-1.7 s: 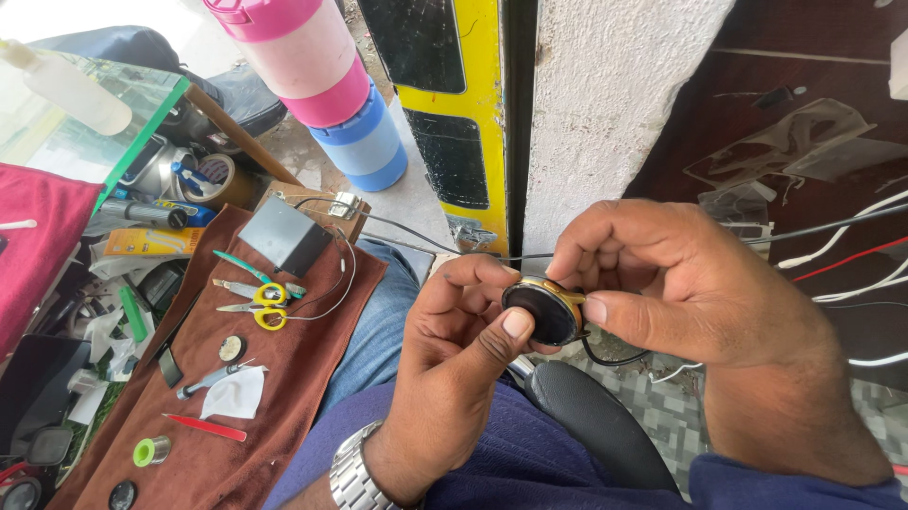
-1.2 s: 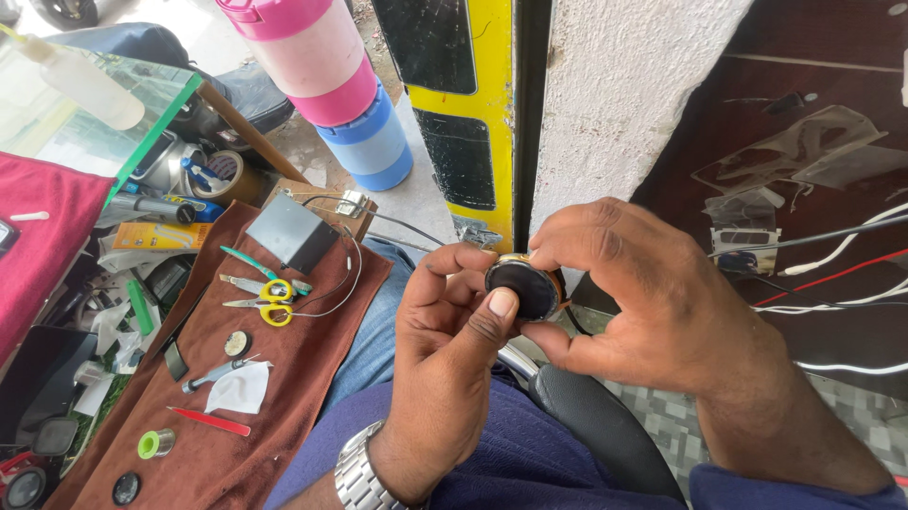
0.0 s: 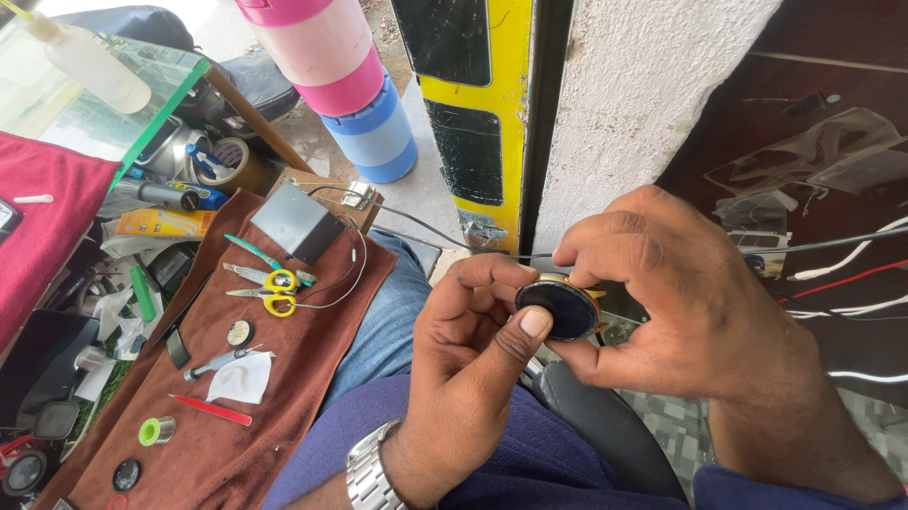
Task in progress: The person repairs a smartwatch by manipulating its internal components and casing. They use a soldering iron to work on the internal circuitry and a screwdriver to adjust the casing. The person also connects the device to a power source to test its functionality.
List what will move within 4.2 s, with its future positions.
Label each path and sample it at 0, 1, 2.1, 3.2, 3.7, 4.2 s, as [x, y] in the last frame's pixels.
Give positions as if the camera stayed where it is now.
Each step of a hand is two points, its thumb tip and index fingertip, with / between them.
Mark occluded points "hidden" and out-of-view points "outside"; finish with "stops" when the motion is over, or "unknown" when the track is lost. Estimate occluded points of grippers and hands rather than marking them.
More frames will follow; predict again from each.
round gold smartwatch: [558, 309] [562, 306] [577, 293] stops
left hand: [540, 317]/[531, 280] [546, 318]/[523, 269] [542, 328]/[530, 273] [543, 319]/[532, 259] stops
right hand: [542, 339]/[576, 270] [550, 327]/[569, 267] [598, 325]/[607, 231] [586, 332]/[591, 245] [584, 331]/[595, 245] [601, 327]/[601, 248]

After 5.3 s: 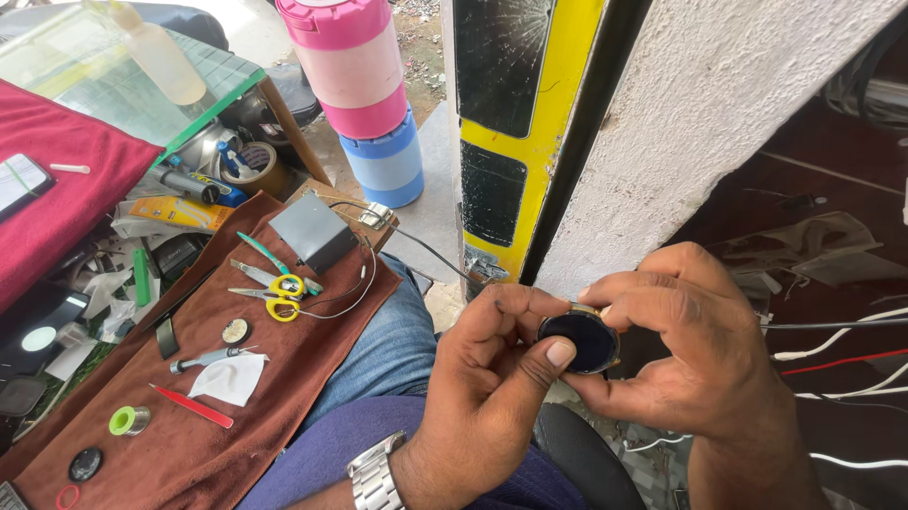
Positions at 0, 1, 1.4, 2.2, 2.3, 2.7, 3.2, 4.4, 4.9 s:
left hand: [567, 348]/[566, 315] [566, 346]/[565, 314] [565, 345]/[566, 311] [562, 349]/[563, 308] [557, 344]/[556, 307] [557, 344]/[555, 308] [555, 338]/[554, 308] [555, 341]/[557, 306] [548, 335]/[551, 302]
right hand: [549, 364]/[605, 303] [564, 365]/[607, 306] [565, 363]/[605, 306] [568, 377]/[619, 292] [602, 396]/[645, 259] [626, 337]/[628, 269] [619, 332]/[632, 268] [619, 336]/[605, 288] [621, 316]/[609, 302]

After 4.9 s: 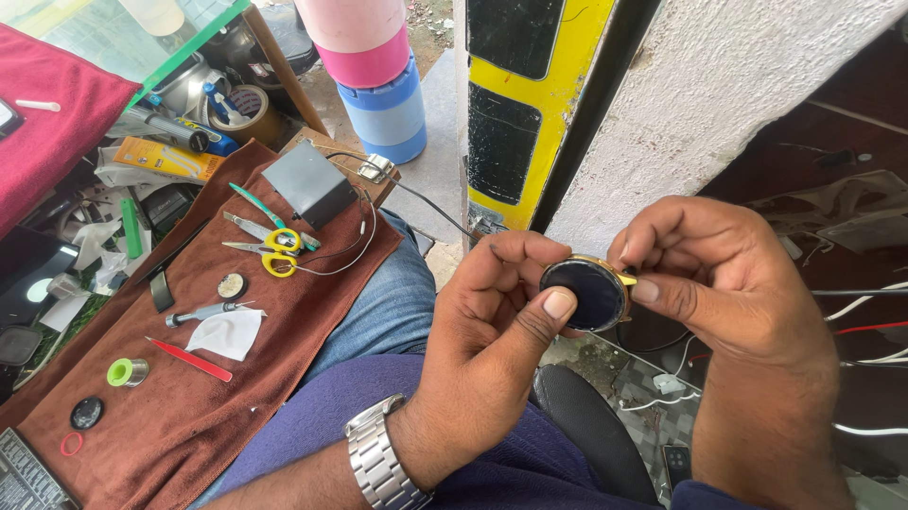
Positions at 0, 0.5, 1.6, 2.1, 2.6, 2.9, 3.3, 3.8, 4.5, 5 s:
black magnetic charging cable: [641, 351] [647, 358] [648, 368] [652, 364] [638, 275] [652, 314] [652, 278] [675, 288] [682, 290] [677, 281]
left hand: [564, 299]/[567, 262] [568, 299]/[571, 263] [572, 306]/[576, 267] [571, 304]/[574, 261] [559, 295]/[561, 248] [577, 301]/[555, 229] [572, 323]/[582, 298] [579, 315]/[577, 259] [583, 321]/[577, 262] [580, 317]/[571, 257]
right hand: [643, 279]/[631, 263] [649, 281]/[627, 259] [647, 308]/[629, 272] [645, 307]/[624, 273] [644, 288]/[616, 260] [650, 277]/[620, 260] [652, 290]/[602, 265] [616, 306]/[597, 255] [618, 270]/[597, 257] [634, 276]/[604, 245]

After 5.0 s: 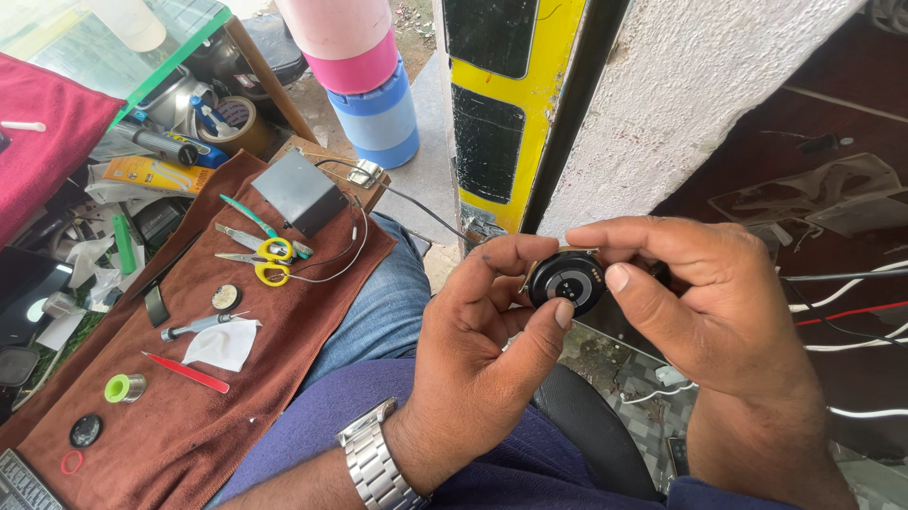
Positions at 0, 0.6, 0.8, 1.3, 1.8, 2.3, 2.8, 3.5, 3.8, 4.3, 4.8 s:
round gold smartwatch: [566, 283] [565, 286] [564, 288] [557, 289] [554, 277] [557, 287] [565, 292] [566, 300] [555, 291] [544, 309] [566, 342]
black magnetic charging cable: [660, 275] [650, 278] [647, 278] [645, 259] [642, 239] [595, 262] [596, 268] [590, 272] [604, 259] [606, 259] [602, 319]
left hand: [564, 315]/[554, 255] [568, 322]/[556, 263] [566, 320]/[557, 265] [569, 315]/[553, 254] [560, 308]/[539, 236] [574, 320]/[555, 239] [596, 342]/[567, 244] [591, 360]/[565, 260] [580, 340]/[558, 253] [567, 330]/[571, 284] [556, 338]/[572, 317]
right hand: [617, 272]/[587, 241] [602, 278]/[581, 245] [599, 275]/[577, 249] [568, 251]/[559, 248] [646, 253]/[666, 197] [600, 267]/[614, 233] [602, 273]/[607, 253] [606, 279]/[609, 266] [617, 272]/[610, 236] [619, 271]/[614, 239] [625, 313]/[613, 306]

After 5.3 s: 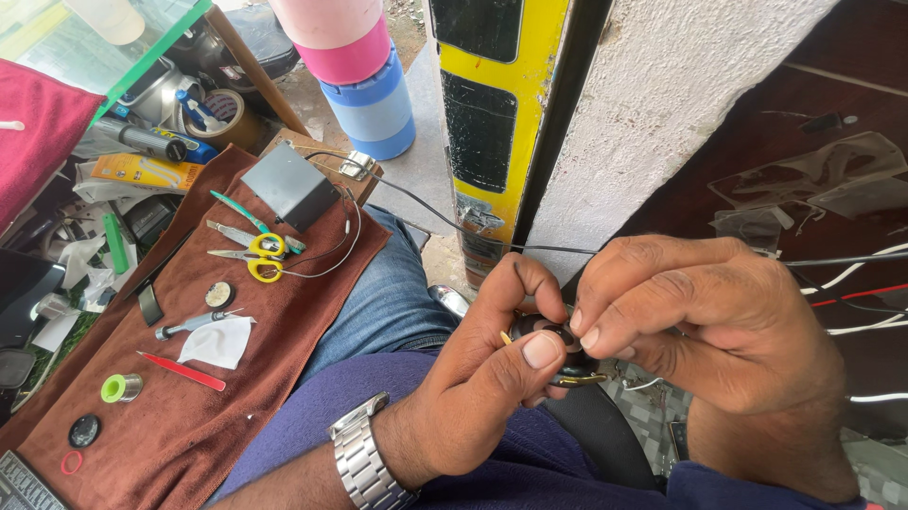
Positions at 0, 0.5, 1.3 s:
round gold smartwatch: [556, 351] [569, 301] [569, 298]
black magnetic charging cable: [615, 313] [635, 315] [669, 216]
left hand: [544, 337]/[561, 317] [496, 280]/[556, 300] [585, 312]/[579, 242]
right hand: [614, 356]/[599, 345] [584, 330]/[592, 233] [648, 247]/[677, 170]

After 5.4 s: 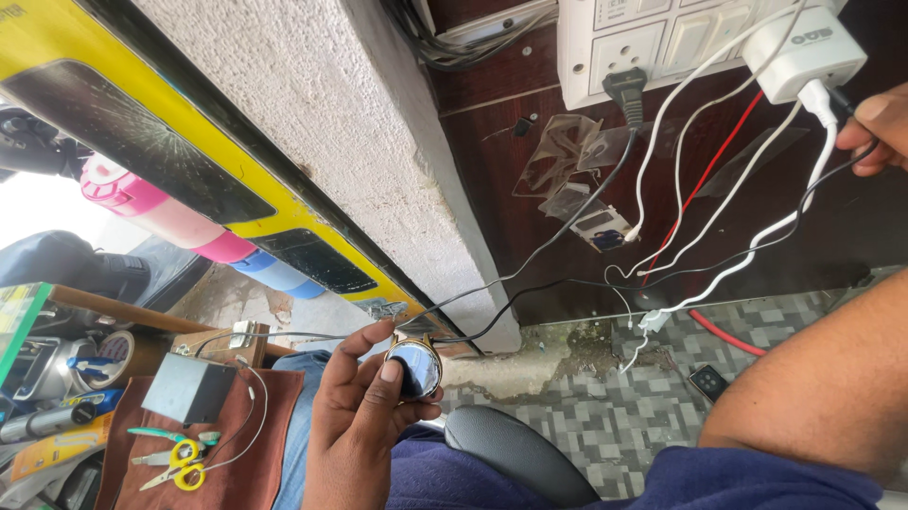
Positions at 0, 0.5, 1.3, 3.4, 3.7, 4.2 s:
round gold smartwatch: [414, 368] [420, 366] [420, 366] [435, 371] [433, 403] [454, 425]
black magnetic charging cable: [667, 275] [672, 277] [671, 272] [510, 300] [512, 343] [498, 387]
left hand: [390, 363]/[390, 322] [394, 358]/[395, 322] [396, 355]/[396, 320] [415, 382]/[401, 334] [424, 431]/[394, 361] [428, 446]/[430, 412]

